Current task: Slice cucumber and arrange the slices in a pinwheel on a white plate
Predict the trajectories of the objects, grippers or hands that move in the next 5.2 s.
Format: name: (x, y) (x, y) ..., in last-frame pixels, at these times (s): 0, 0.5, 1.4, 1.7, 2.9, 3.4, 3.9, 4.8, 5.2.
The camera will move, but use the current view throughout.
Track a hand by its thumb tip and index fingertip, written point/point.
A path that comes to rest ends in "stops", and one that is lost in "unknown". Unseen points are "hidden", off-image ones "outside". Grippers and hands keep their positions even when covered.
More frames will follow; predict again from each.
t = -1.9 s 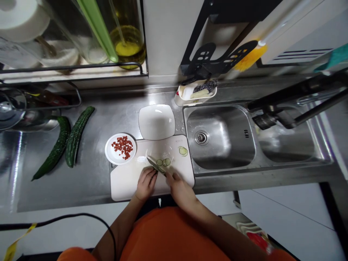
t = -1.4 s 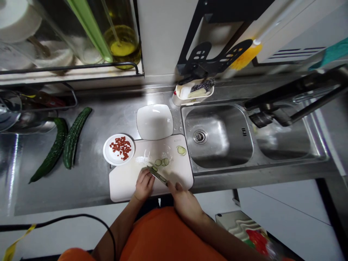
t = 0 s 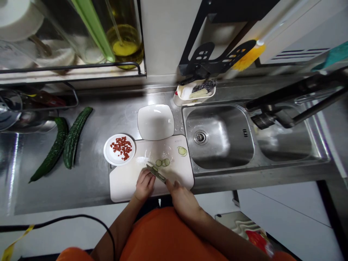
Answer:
cleaver with black handle: (159, 175) (158, 172) (155, 169) (155, 168) (162, 178) (161, 177) (159, 175) (156, 170) (154, 168)
right hand: (176, 188)/(167, 182) (174, 187)/(165, 181) (169, 181)/(163, 178) (169, 179)/(162, 175) (180, 192)/(170, 184) (178, 190)/(169, 184) (176, 187)/(168, 184) (171, 182)/(163, 178) (168, 179)/(162, 175)

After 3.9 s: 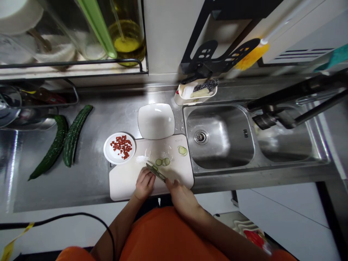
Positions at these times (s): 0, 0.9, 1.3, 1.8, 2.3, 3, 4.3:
cleaver with black handle: (159, 174) (157, 170) (154, 168) (160, 167) (166, 171) (163, 172) (161, 176)
left hand: (153, 176)/(155, 174) (154, 176)/(156, 173) (154, 176)/(156, 173) (152, 180)/(151, 173) (166, 174)/(167, 167) (153, 176)/(149, 170) (151, 176)/(153, 173)
right hand: (176, 187)/(168, 183) (172, 182)/(164, 177) (169, 178)/(162, 175) (176, 179)/(169, 169) (178, 183)/(171, 172) (176, 186)/(170, 179) (179, 192)/(169, 182)

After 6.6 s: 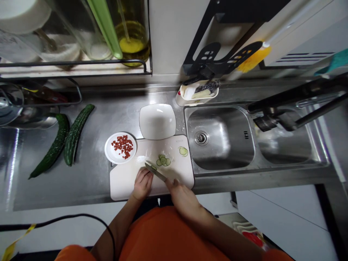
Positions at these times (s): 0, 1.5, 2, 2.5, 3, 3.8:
right hand: (177, 188)/(168, 184) (170, 181)/(163, 178) (177, 188)/(168, 183) (179, 192)/(170, 187) stops

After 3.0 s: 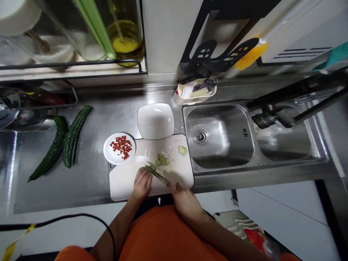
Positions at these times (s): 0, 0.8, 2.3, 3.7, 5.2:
cleaver with black handle: (161, 178) (161, 178) (155, 171) (156, 172) (171, 180)
short cucumber end piece: (150, 169) (149, 168) (147, 169) (113, 171) (112, 170)
left hand: (150, 176)/(153, 174) (150, 175)/(153, 174) (150, 176)/(153, 173) (116, 175)/(111, 170) (158, 169)/(159, 166)
right hand: (179, 191)/(170, 186) (179, 191)/(169, 185) (171, 183)/(164, 181) (170, 181)/(163, 174) (186, 190)/(177, 183)

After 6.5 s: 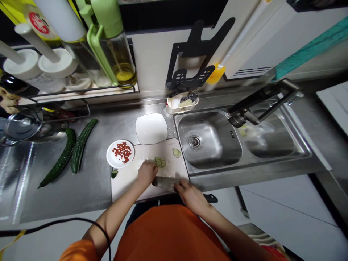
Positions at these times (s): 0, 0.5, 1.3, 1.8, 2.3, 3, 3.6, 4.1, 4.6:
cleaver with black handle: (169, 183) (166, 174) (159, 176) (159, 177) (159, 176) (165, 178) stops
thin cucumber slice: hidden (146, 163) (146, 170) (146, 170) (146, 170) (141, 167) (139, 166) stops
left hand: (156, 167)/(155, 170) (146, 164)/(146, 166) (142, 170)/(144, 171) (142, 171)/(144, 170) (142, 171)/(144, 170) (139, 167)/(139, 170) (146, 166)/(149, 162) (152, 167)/(154, 165) (151, 167)/(154, 164)
right hand: (182, 191)/(176, 189) (177, 185)/(173, 186) (172, 189)/(167, 187) (172, 191)/(166, 187) (173, 189)/(165, 187) (183, 195)/(173, 191) stops

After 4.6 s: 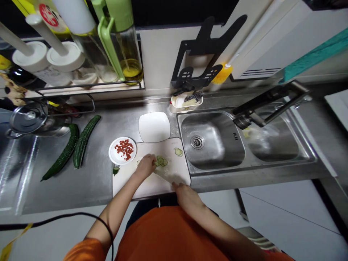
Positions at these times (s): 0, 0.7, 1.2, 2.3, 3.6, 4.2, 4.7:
thin cucumber slice: (156, 162) (155, 164) (149, 167) (148, 167) (136, 162) hidden hidden
left hand: (153, 165)/(156, 163) (153, 165)/(154, 166) (146, 167)/(148, 168) (144, 167)/(146, 170) (136, 164)/(136, 162) (161, 166)/(161, 161) (160, 162)/(160, 161)
right hand: (184, 192)/(174, 188) (184, 192)/(174, 188) (184, 193)/(175, 188) (174, 186)/(168, 185) (183, 191)/(173, 188) stops

